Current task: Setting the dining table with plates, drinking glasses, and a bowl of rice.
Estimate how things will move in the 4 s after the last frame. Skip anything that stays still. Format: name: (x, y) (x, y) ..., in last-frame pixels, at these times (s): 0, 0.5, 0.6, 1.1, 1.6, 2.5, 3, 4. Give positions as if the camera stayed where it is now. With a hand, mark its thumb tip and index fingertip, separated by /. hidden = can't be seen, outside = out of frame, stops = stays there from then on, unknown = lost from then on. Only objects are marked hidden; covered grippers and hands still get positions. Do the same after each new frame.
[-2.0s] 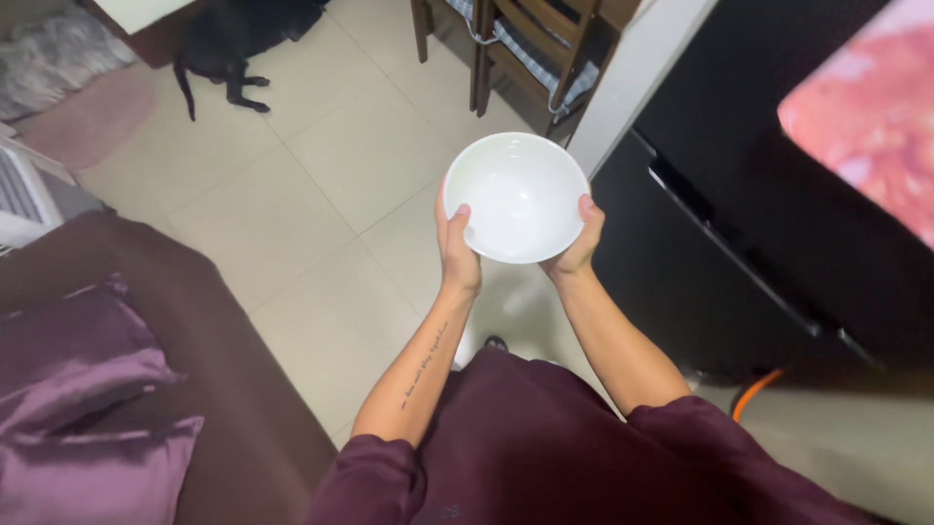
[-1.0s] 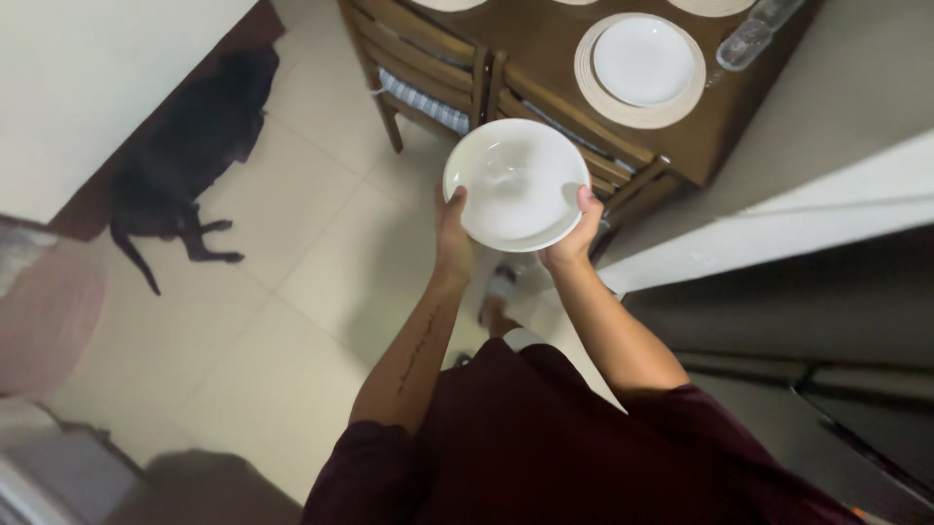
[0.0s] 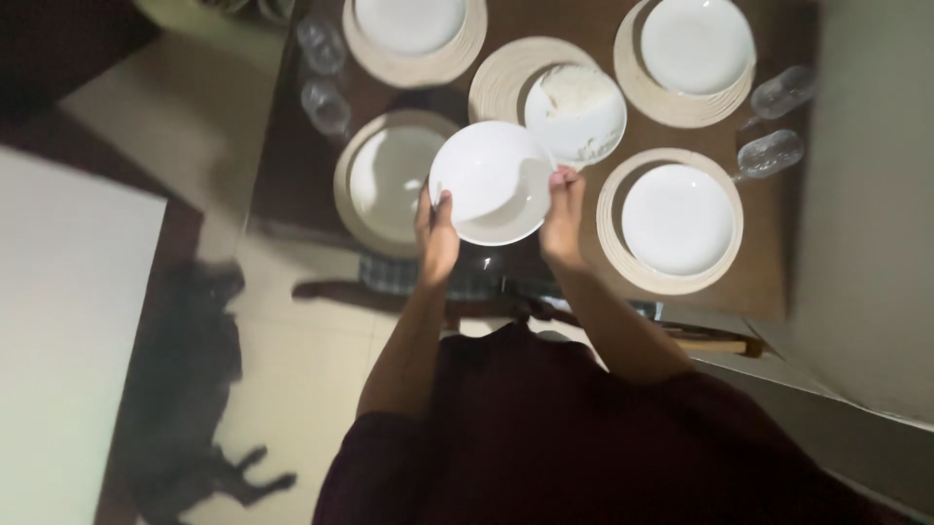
empty white bowl: (493, 182) (475, 93) (473, 86) (476, 83) (471, 76) (471, 76) (474, 83) (481, 90)
left hand: (446, 194)/(439, 174) (434, 101)/(425, 79) (434, 94)/(426, 75) (437, 97)/(429, 75) (529, 127)/(529, 117) (545, 140)/(533, 125) (473, 125)/(473, 128) (513, 154)/(512, 156)
right hand: (559, 179)/(554, 167) (526, 104)/(524, 97) (523, 99)/(521, 90) (520, 95)/(520, 87) (606, 114)/(609, 101) (633, 134)/(625, 114) (618, 141)/(620, 123) (606, 146)/(604, 143)

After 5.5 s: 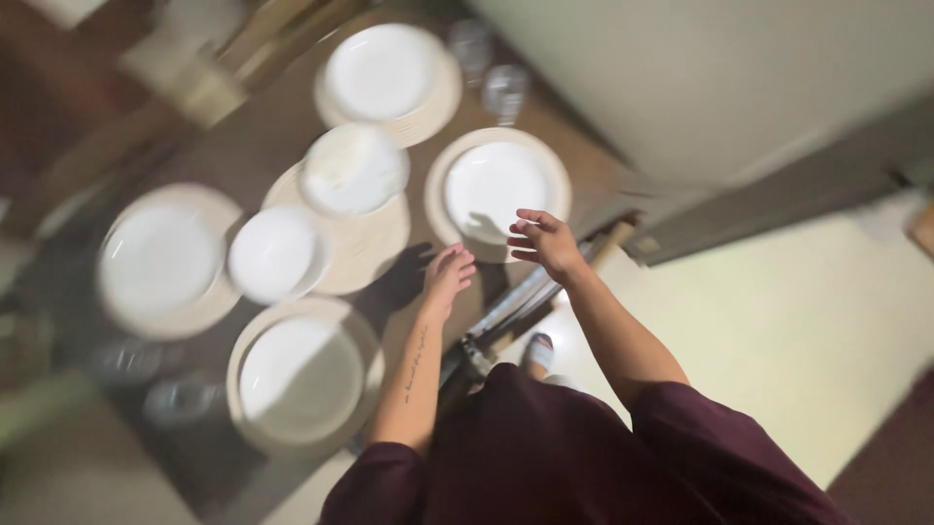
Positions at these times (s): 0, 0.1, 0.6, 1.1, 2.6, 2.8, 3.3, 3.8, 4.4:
white plate of rice: (355, 169) (355, 169) (355, 169) (355, 169) (383, 172) (430, 166) (706, 212) outside outside
left hand: (465, 255)/(462, 245) (513, 251)/(509, 241) (773, 307)/(760, 286) (781, 268)/(757, 235) (405, 218)/(380, 221) (429, 227)/(401, 221) (634, 235)/(621, 207) (901, 311)/(885, 292) outside
right hand: (524, 221)/(518, 217) (580, 231)/(575, 221) (866, 347)/(858, 334) (865, 300)/(853, 283) (448, 152)/(449, 150) (487, 128)/(480, 137) (763, 206)/(712, 218) outside/(932, 349) outside

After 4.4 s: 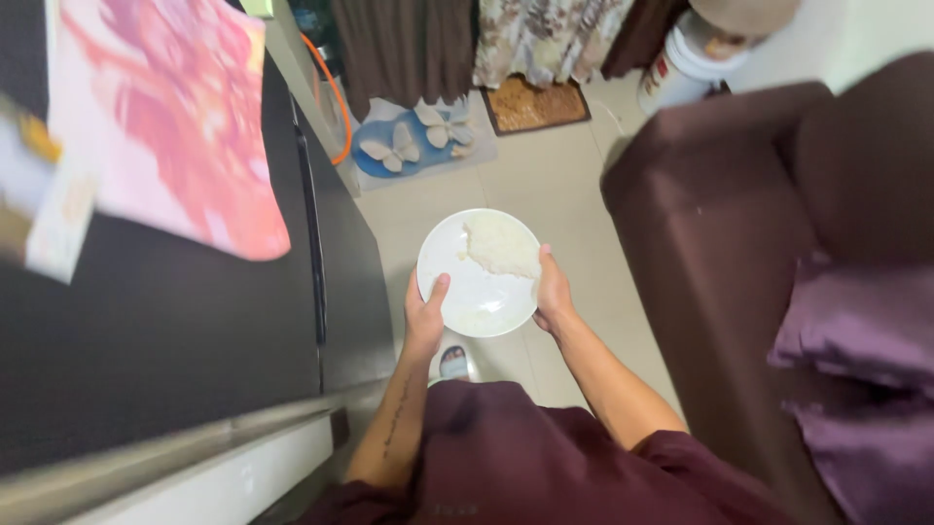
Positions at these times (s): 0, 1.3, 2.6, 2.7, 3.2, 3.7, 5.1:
white plate of rice: (480, 273) outside outside outside outside outside hidden
left hand: (444, 276)/(436, 257) outside outside outside outside outside outside
right hand: (545, 247)/(516, 248) outside outside outside outside outside outside

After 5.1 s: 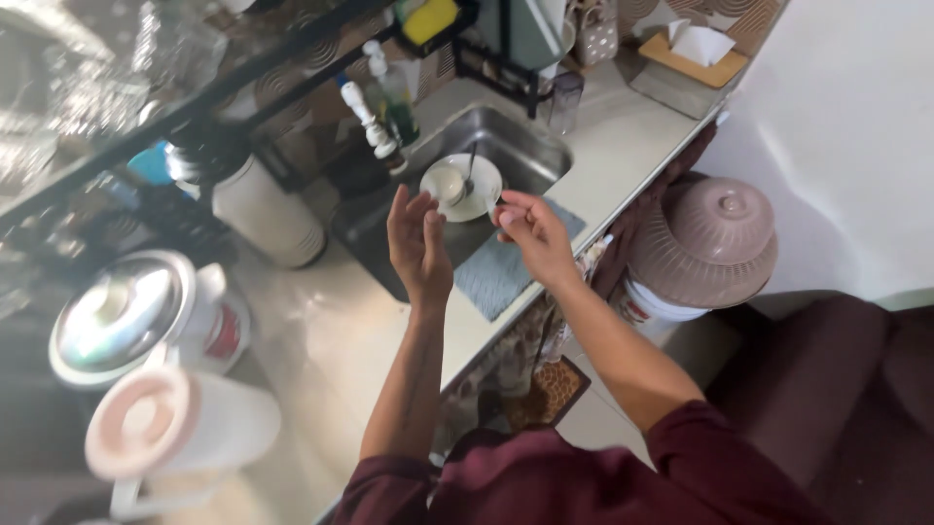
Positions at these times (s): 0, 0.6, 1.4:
left hand: (433, 217)/(403, 190) outside outside
right hand: (508, 213)/(506, 193) (505, 4)/outside outside

